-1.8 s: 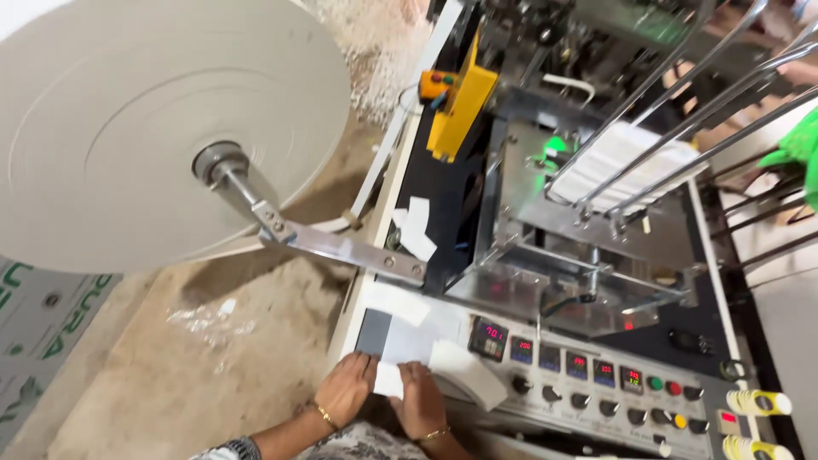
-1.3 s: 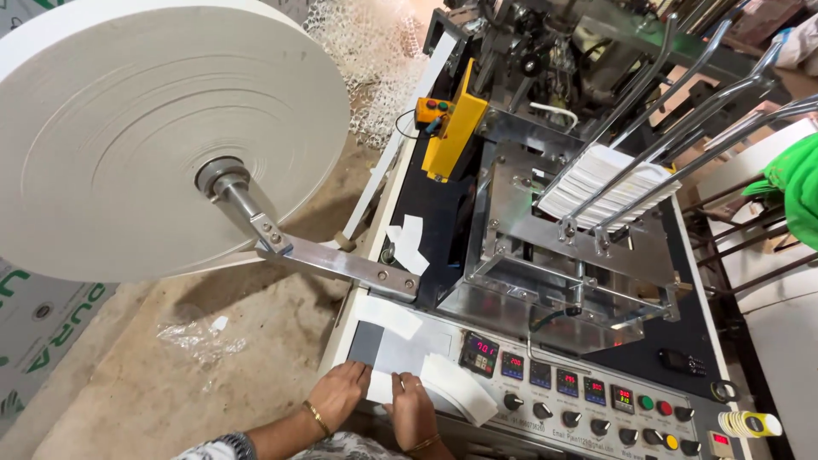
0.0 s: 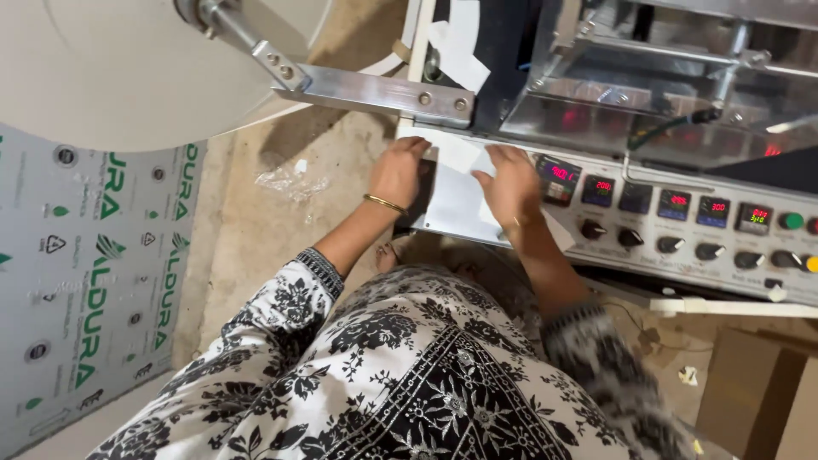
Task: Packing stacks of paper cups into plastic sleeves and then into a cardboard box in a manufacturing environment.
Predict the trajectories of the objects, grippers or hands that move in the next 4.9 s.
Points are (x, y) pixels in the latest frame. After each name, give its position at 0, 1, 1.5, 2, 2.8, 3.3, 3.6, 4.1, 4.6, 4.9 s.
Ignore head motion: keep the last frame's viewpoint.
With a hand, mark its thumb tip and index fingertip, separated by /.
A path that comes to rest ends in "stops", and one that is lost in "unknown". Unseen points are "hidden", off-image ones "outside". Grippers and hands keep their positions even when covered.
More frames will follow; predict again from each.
thick stack of white paper cup blanks: (557, 233) (557, 233) (557, 233) (557, 233) (544, 217) (539, 213) (531, 217) (446, 173) (444, 171) (456, 167)
thin bunch of white paper cup blanks: (458, 153) (422, 208) (431, 221) (433, 221) (540, 211) hidden hidden hidden hidden hidden
left hand: (423, 167)/(429, 145) (403, 200)/(404, 188) (401, 226)/(409, 198) (405, 223)/(410, 203) (515, 197)/(523, 189) (507, 219)/(513, 189) (499, 228)/(518, 184) (428, 189)/(430, 142) (422, 156)/(418, 138) (442, 168)/(435, 136)
right hand: (476, 175)/(491, 147) (442, 230)/(450, 197) (435, 243)/(442, 210) (438, 239)/(447, 209) (531, 233)/(560, 208) (524, 240)/(557, 204) (520, 237)/(553, 203) (446, 198)/(460, 154) (442, 198)/(465, 155) (444, 193)/(470, 153)

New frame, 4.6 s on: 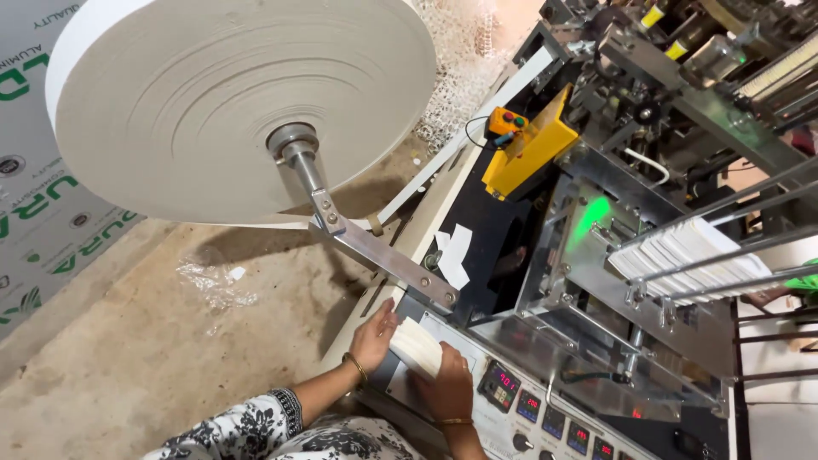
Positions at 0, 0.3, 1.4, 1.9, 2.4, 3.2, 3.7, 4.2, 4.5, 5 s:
thick stack of white paper cup blanks: (417, 348) (429, 349) (426, 348) (431, 363) (426, 357) (431, 363) (446, 377) (434, 358) (433, 356) (449, 357)
left hand: (403, 328)/(401, 310) (422, 346)/(422, 316) (413, 327)/(411, 308) (439, 358)/(433, 347) (423, 328)/(429, 322) (418, 378)/(426, 311) (414, 368)/(443, 348) (417, 368)/(442, 331) (416, 346)/(411, 315) (433, 380)/(448, 334)
right hand: (412, 372)/(444, 342) (414, 369)/(445, 341) (425, 375)/(451, 344) (413, 371)/(440, 348) (416, 370)/(441, 353) (424, 383)/(450, 369) (480, 389)/(479, 367) (422, 382)/(458, 348) (422, 381)/(456, 354) (440, 388)/(467, 358)

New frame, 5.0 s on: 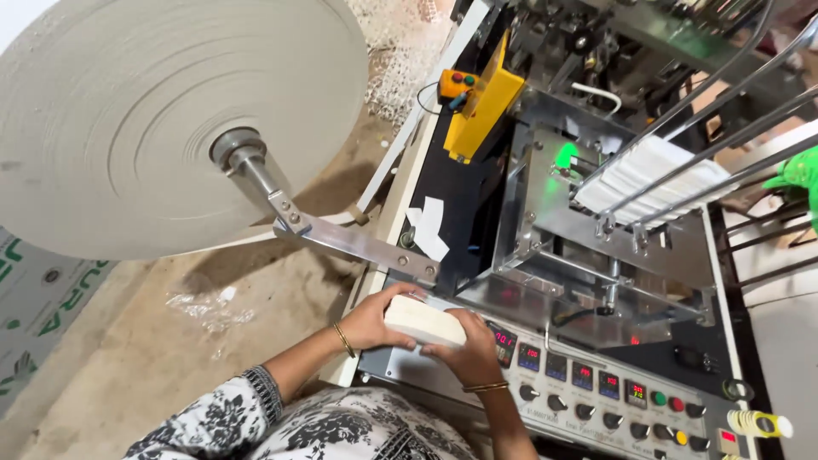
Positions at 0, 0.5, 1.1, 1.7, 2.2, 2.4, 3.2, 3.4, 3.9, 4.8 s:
thick stack of white paper cup blanks: (426, 322) (447, 303) (448, 233) (474, 269) (461, 307) (419, 324) (405, 325) (415, 318) (428, 333) outside
left hand: (412, 347)/(421, 299) (429, 325)/(427, 287) (435, 250)/(428, 212) (461, 312)/(458, 258) (423, 318)/(445, 270) (392, 325)/(402, 301) (402, 344)/(392, 292) (404, 325)/(402, 289) (454, 299)/(469, 280) (772, 128)/outside
right hand: (423, 353)/(444, 319) (460, 325)/(474, 295) (436, 320)/(478, 294) (471, 292)/(511, 269) (464, 325)/(487, 298) (422, 341)/(434, 316) (403, 343)/(427, 324) (399, 346)/(429, 327) (482, 340)/(489, 304) outside

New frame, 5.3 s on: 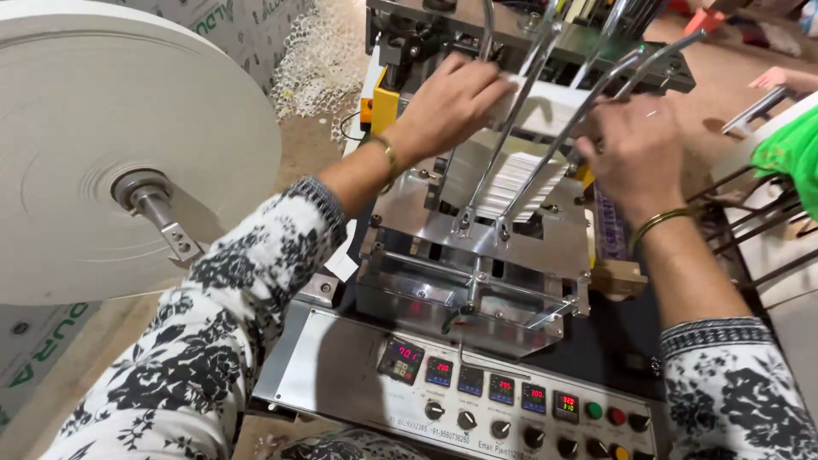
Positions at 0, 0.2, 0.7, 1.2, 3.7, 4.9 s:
thick stack of white paper cup blanks: (547, 107) (524, 129) (532, 133) (532, 158) hidden hidden
left hand: (493, 101)/(508, 82) (472, 133)/(497, 107) (481, 136)/(499, 85) unknown
right hand: (581, 138)/(605, 126) (553, 158)/(569, 147) (577, 162)/(609, 131) (579, 189)/(637, 163) unknown

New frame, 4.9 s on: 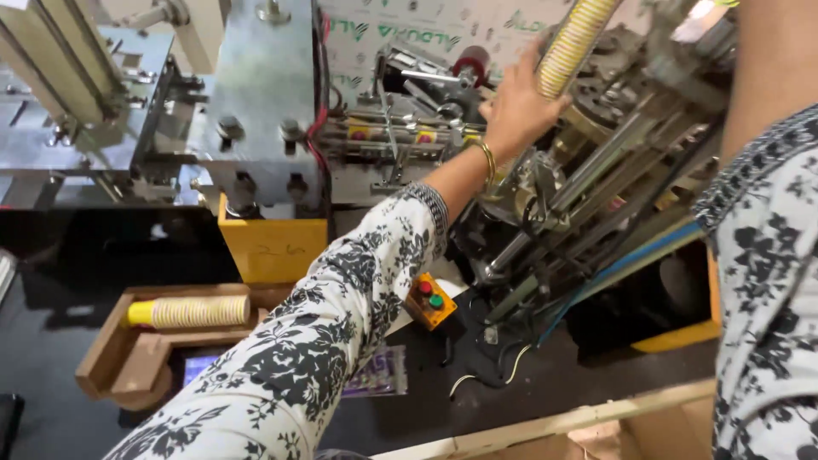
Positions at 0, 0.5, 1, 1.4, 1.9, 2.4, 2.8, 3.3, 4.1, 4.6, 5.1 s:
long stack of yellow paper cups: (575, 38) (503, 125) (417, 228) (287, 370) (240, 369) (238, 370) (232, 368) (232, 368) (232, 368) (232, 368) (242, 366)
short stack of yellow paper cups: hidden hidden hidden hidden (352, 339) (286, 312) (266, 306) (268, 307) (264, 307) (268, 309) (259, 308)
few nested yellow paper cups: hidden hidden hidden hidden hidden hidden hidden (317, 312) (324, 321) (329, 327) (303, 364)

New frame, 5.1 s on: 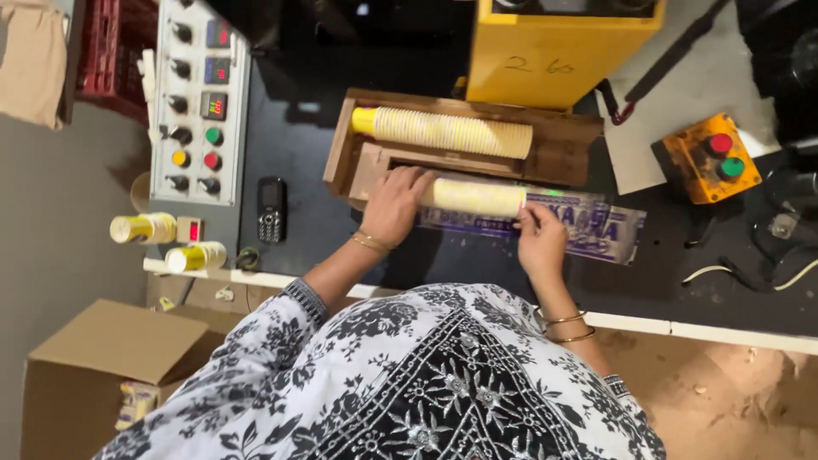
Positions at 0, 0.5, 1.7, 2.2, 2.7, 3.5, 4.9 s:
clear plastic sleeve with purple print: (518, 222) (509, 225) (487, 203) (464, 218) (516, 242) (633, 389) (605, 311)
left hand: (416, 195)/(431, 171) (438, 237)/(445, 226) (350, 200)/(354, 183) (313, 177)/(329, 196) (369, 217)/(379, 219) (644, 421)/(616, 412) (510, 413)/(517, 391)
right hand: (521, 210)/(520, 205) (527, 259)/(529, 238) (713, 226)/(669, 236) (689, 237)/(646, 249) (725, 270)/(691, 277) (642, 425)/(646, 409) (637, 343)/(633, 331)

